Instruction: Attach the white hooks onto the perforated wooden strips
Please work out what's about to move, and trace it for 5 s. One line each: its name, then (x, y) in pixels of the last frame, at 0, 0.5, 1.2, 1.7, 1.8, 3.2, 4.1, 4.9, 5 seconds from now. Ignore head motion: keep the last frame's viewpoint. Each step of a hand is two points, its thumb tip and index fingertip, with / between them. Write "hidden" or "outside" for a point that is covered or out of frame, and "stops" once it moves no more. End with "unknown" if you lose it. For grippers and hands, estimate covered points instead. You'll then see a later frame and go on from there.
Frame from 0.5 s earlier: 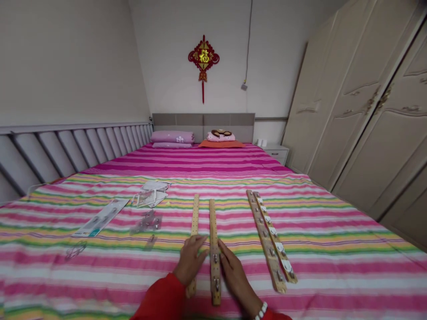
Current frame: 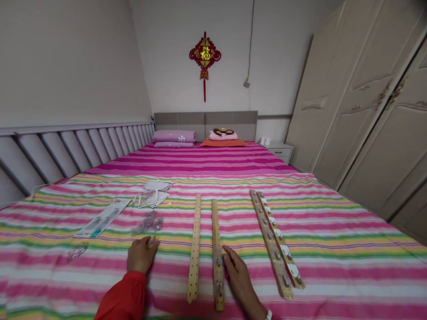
clear adhesive hook: (152, 242) (158, 245) (212, 259) (216, 246) (217, 242) stops
left hand: (157, 240)/(150, 240) (164, 245)/(157, 235) (214, 266)/(218, 234) (216, 243)/(212, 243) (217, 240)/(214, 237) (213, 238)/(215, 235) (218, 239)/(220, 236) (163, 228)/(161, 235) (166, 230)/(164, 238)
right hand: (224, 254)/(222, 245) (225, 253)/(222, 249) (219, 253)/(218, 253) (220, 245)/(222, 246) (220, 242)/(223, 244) (220, 240)/(221, 240) (220, 237)/(217, 228) (222, 236)/(221, 230) (222, 235)/(221, 230)

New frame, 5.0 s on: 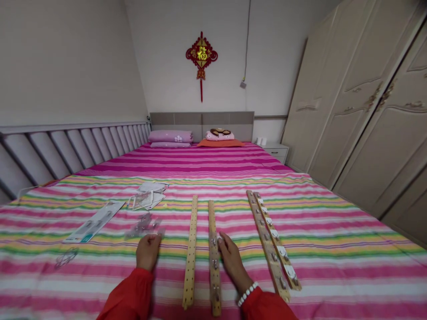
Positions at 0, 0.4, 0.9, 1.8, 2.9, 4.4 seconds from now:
clear adhesive hook: (159, 233) (185, 243) (204, 253) (211, 243) (213, 225) (212, 226)
left hand: (161, 233)/(159, 241) (183, 246)/(180, 242) (200, 253)/(196, 241) (212, 242)/(209, 236) (211, 225)/(209, 222) (209, 226)/(213, 224)
right hand: (219, 237)/(218, 231) (220, 238)/(218, 234) (218, 243)/(215, 240) (215, 243)/(216, 244) (215, 224)/(217, 225) (213, 225)/(210, 220)

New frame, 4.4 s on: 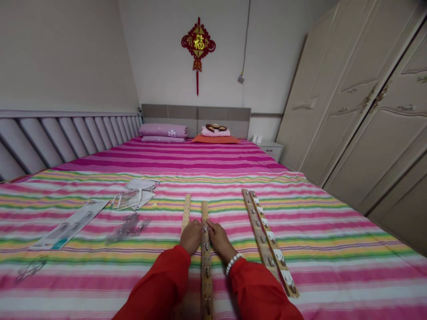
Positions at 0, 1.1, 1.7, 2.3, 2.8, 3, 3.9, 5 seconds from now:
perforated wooden strip with hooks: (206, 257) (206, 277) (206, 277) (206, 280) stops
clear adhesive hook: (205, 228) (204, 251) (205, 255) stops
clear adhesive hook: hidden (140, 228) (141, 226) (169, 240) (199, 251) (204, 251) (206, 230) (204, 229)
left hand: (202, 228)/(206, 225) (202, 252)/(206, 245) (144, 225)/(142, 232) (173, 237)/(171, 235) (201, 247)/(196, 246) (206, 252)/(202, 251) (205, 231)/(201, 226) (202, 228)/(203, 227)
right hand: (206, 226)/(203, 221) (209, 247)/(213, 259) (212, 243)/(214, 255) (212, 242)/(212, 254) (203, 254)/(205, 247) (207, 251)/(206, 252) (209, 229)/(207, 226) (207, 227)/(208, 226)

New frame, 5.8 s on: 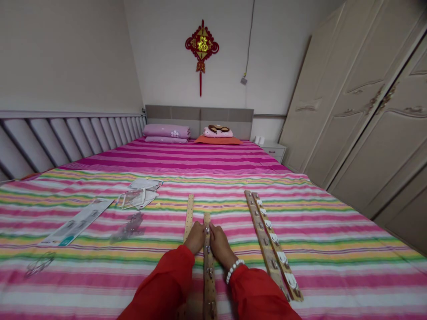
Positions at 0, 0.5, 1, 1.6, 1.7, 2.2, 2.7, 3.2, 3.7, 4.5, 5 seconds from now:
clear adhesive hook: hidden hidden hidden (121, 232) (124, 229) (128, 224) (138, 215) (193, 227) (206, 236) (209, 215) (208, 216)
right hand: (211, 228)/(205, 229) (208, 228)/(204, 226) (211, 232)/(211, 224) (212, 232)/(211, 228) (212, 232)/(211, 228) (213, 233)/(211, 228) (214, 231)/(213, 228) (207, 234)/(206, 234) (211, 238)/(210, 236) (211, 216)/(212, 215) (210, 218)/(210, 216)

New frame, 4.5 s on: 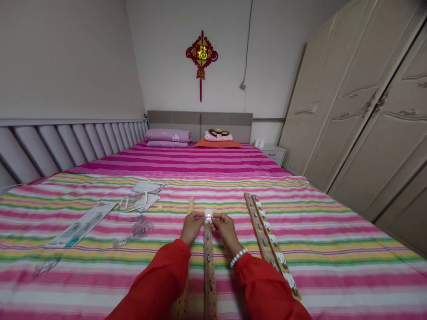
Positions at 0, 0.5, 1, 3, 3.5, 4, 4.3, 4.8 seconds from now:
perforated wooden strip with hooks: (209, 276) (209, 276) (209, 276) hidden hidden hidden (252, 241) (255, 241)
clear adhesive hook: (209, 216) (209, 216) (208, 219) (243, 203) stops
left hand: (207, 217)/(204, 215) (206, 219)/(204, 217) (204, 222)/(204, 219) (166, 254)/(168, 251) stops

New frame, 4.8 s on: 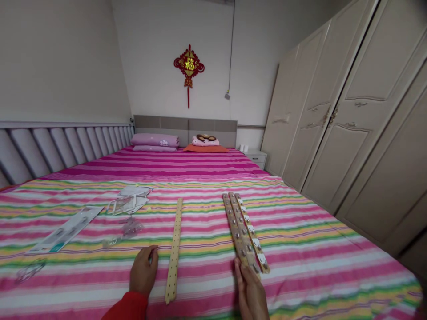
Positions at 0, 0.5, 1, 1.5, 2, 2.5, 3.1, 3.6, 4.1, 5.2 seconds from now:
pale perforated wooden strip: (175, 247) (175, 247) (176, 247) (195, 249) stops
clear adhesive hook: hidden hidden hidden (130, 231) (135, 228) (149, 230) (187, 248) (197, 263) (197, 272) (196, 282)
left hand: (157, 250)/(158, 248) (157, 251)/(159, 249) (180, 245)/(175, 242) (197, 244)/(196, 247) (137, 227)/(133, 229) (153, 234)/(153, 234) (184, 262)/(188, 261) (194, 272)/(197, 273) (198, 268)/(193, 273) (195, 278)/(192, 276)
right hand: (243, 264)/(242, 258) (233, 281)/(233, 277) (189, 285)/(189, 295) (200, 263)/(198, 270) (205, 261)/(202, 268) (206, 260)/(204, 266) (200, 254)/(200, 254) (205, 254)/(205, 261) (200, 257)/(201, 262) (198, 269)/(202, 272)

